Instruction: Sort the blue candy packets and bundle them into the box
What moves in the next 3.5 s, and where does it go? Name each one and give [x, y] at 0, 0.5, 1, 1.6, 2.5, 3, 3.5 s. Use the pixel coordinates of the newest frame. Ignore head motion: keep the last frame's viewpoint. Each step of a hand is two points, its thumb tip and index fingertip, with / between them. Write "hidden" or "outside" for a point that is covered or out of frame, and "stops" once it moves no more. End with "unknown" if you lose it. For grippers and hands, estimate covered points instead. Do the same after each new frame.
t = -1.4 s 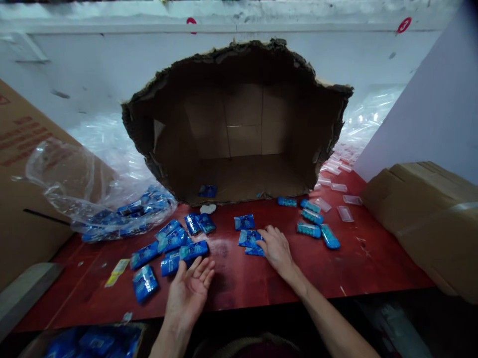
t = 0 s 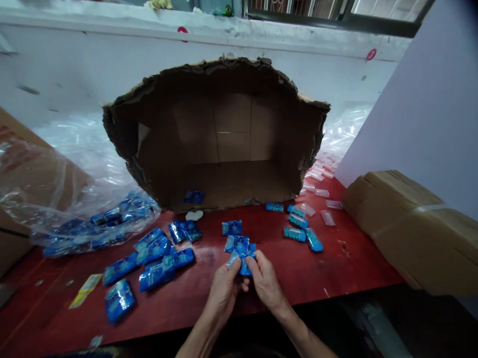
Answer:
blue printed wrapper sleeve: [241, 263] [238, 267] [240, 268] [243, 277] [238, 273] [242, 276] [243, 276]
turquoise candy container: [294, 235] [289, 234] [261, 254] [276, 255] [273, 255] [265, 279] [260, 278]
left hand: [243, 259]/[247, 266] [234, 267]/[234, 274] [234, 267]/[236, 271] [240, 270]/[242, 279] [231, 271]/[232, 277] [234, 271]/[240, 274] [233, 272]/[240, 272]
right hand: [248, 257]/[247, 267] [284, 235]/[282, 226] [273, 245]/[267, 234] [246, 269]/[244, 251] [272, 260]/[267, 247] [267, 287]/[254, 277] [266, 287]/[252, 276]

